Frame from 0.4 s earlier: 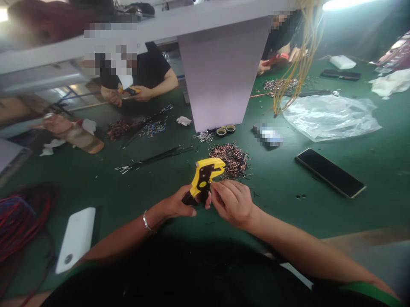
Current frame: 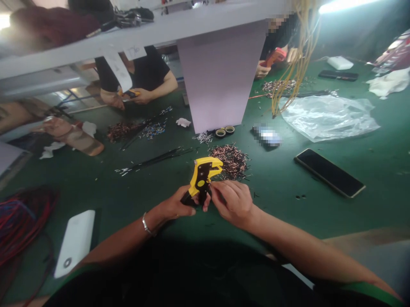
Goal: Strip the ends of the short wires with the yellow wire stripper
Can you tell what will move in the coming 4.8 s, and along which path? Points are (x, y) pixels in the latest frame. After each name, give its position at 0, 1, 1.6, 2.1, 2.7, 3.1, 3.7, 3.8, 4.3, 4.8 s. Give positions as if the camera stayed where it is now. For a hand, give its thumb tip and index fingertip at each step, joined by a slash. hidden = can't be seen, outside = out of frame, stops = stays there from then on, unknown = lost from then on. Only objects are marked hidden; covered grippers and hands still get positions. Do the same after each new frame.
yellow and black wire stripper: (201, 181) (197, 184) (197, 184) (198, 185) (198, 183) (197, 181) (191, 176) (194, 175) (194, 178) (199, 182)
short wire piece: hidden (221, 170) (221, 172) (222, 174) (223, 172) (223, 169) (221, 166) (228, 166) (219, 174) (213, 179)
left hand: (198, 216)/(198, 205) (188, 221)/(211, 196) (186, 223)/(211, 196) (189, 224)/(210, 200) (195, 219)/(208, 204) (198, 214)/(204, 203) (195, 215)/(207, 196) (193, 216)/(207, 194) (194, 218)/(209, 194) (200, 222)/(211, 198)
right hand: (213, 190)/(209, 188) (227, 173)/(226, 175) (224, 172)/(226, 176) (224, 173)/(227, 176) (226, 172)/(228, 175) (227, 170)/(228, 173) (227, 168)/(229, 171) (228, 168)/(229, 171) (222, 178)/(222, 181) (220, 182)/(218, 187)

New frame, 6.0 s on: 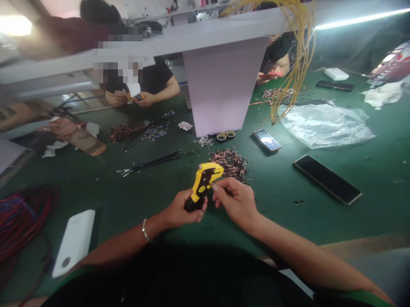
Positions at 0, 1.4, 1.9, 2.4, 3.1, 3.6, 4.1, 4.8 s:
yellow and black wire stripper: (202, 187) (199, 183) (202, 187) (203, 192) (202, 190) (194, 180) (182, 171) (189, 175)
long thin black wire: hidden hidden hidden hidden hidden (186, 137) (216, 133) (231, 155)
left hand: (206, 214)/(203, 207) (201, 206)/(209, 199) (204, 215)/(212, 204) (205, 221)/(210, 212) (203, 220)/(211, 207) (196, 211)/(206, 195) (185, 197)/(196, 182) (187, 209)/(202, 191)
right hand: (214, 186)/(217, 194) (219, 167)/(223, 171) unknown

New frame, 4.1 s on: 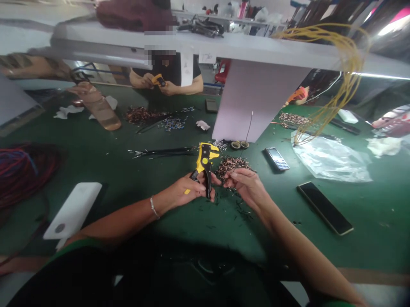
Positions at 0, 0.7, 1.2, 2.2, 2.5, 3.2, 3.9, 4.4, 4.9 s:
yellow and black wire stripper: (204, 165) (212, 170) (215, 173) (216, 175) (215, 175) (213, 175) (212, 175) (213, 171) (219, 179)
long thin black wire: (247, 138) (257, 162) (321, 181) (321, 238) (324, 239) (323, 236) (317, 225) (303, 179) (276, 172)
left hand: (203, 190)/(215, 179) (206, 201)/(221, 189) (203, 207)/(224, 188) (208, 210)/(224, 191) (209, 209)/(221, 192) (215, 205)/(217, 193) (214, 197)/(209, 193) (212, 201)/(222, 182) (208, 194)/(229, 191)
right hand: (232, 174)/(233, 175) (239, 174)/(239, 177) (275, 171)/(275, 173) (248, 194)/(241, 190) (248, 194)/(243, 189) (248, 193)/(240, 190) (247, 190)/(239, 190) (264, 174)/(261, 176) (265, 169)/(261, 172)

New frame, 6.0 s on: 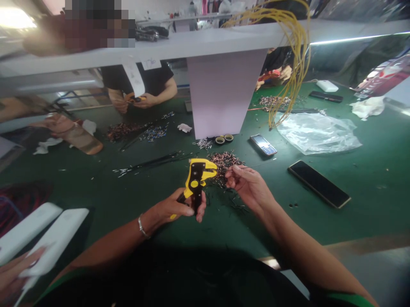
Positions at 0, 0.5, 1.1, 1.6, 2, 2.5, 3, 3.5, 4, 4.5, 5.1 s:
yellow and black wire stripper: (194, 183) (194, 183) (195, 186) (193, 178) (183, 170) (184, 171) (186, 172) (190, 176) (195, 182) stops
long thin black wire: (247, 170) (246, 170) (246, 169) (257, 164) (259, 163) (242, 170) (246, 171) (290, 173) (290, 211) (279, 228) (274, 227)
left hand: (194, 215)/(205, 203) (200, 212)/(202, 205) (202, 215)/(200, 209) (200, 206)/(199, 197) (193, 194)/(195, 185) (195, 194)/(195, 187) (196, 197)/(194, 190) (195, 204)/(202, 190) (197, 213)/(207, 194) (201, 214)/(207, 198) (204, 205)/(199, 202)
right hand: (234, 167)/(232, 172) (232, 168)/(232, 172) (233, 166)/(234, 171) (237, 164)/(238, 169) (236, 167)/(237, 173) (219, 181)/(222, 186) (220, 179)/(224, 186) (241, 171)/(241, 176) (229, 187)/(224, 192) (222, 195)/(214, 198) (219, 197)/(213, 201)

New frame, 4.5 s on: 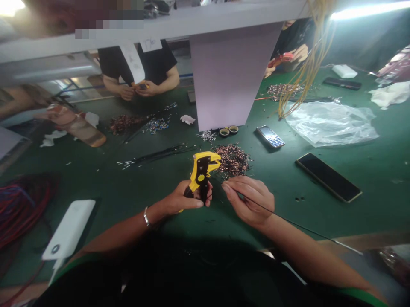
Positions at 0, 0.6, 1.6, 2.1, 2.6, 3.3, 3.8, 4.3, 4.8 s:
yellow and black wire stripper: (201, 177) (198, 176) (200, 178) (198, 178) (197, 178) (191, 169) (186, 163) (189, 165) (196, 171)
long thin black wire: (287, 221) (281, 220) (254, 163) (255, 163) (253, 163) (261, 160) (247, 166) (254, 163) (286, 176)
left hand: (204, 205)/(210, 190) (207, 197)/(202, 194) (202, 211)/(211, 195) (203, 210)/(209, 198) (205, 208)/(205, 201) (202, 196)/(201, 187) (200, 186)/(198, 180) (199, 189)/(196, 183) (201, 200)/(207, 188)
right hand: (227, 187)/(219, 189) (223, 188)/(217, 193) (238, 159)/(239, 166) (237, 160)/(238, 168) (236, 160)/(236, 168) (239, 159)/(240, 166) (217, 177)/(220, 183) (230, 167)/(234, 175) (240, 167)/(237, 174)

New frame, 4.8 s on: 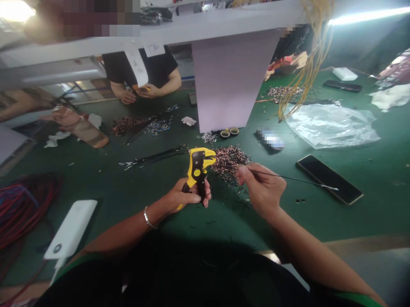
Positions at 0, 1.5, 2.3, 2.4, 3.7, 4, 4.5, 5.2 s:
yellow and black wire stripper: (197, 172) (199, 177) (200, 180) (200, 180) (197, 176) (190, 168) (189, 166) (194, 170)
long thin black wire: (287, 177) (268, 209) (258, 165) (257, 165) (251, 166) (259, 163) (244, 171) (276, 168)
left hand: (202, 201)/(208, 189) (207, 197)/(199, 196) (200, 214)/(212, 198) (201, 215)/(212, 198) (206, 205)/(203, 198) (202, 194)/(201, 186) (201, 189)/(200, 184) (202, 195)/(205, 187)
right hand: (241, 168)/(238, 176) (225, 188)/(219, 192) (240, 162)/(240, 169) (238, 163)/(239, 169) (236, 163)/(237, 170) (238, 163)/(241, 169) (219, 179)/(222, 185) (243, 164)/(243, 172)

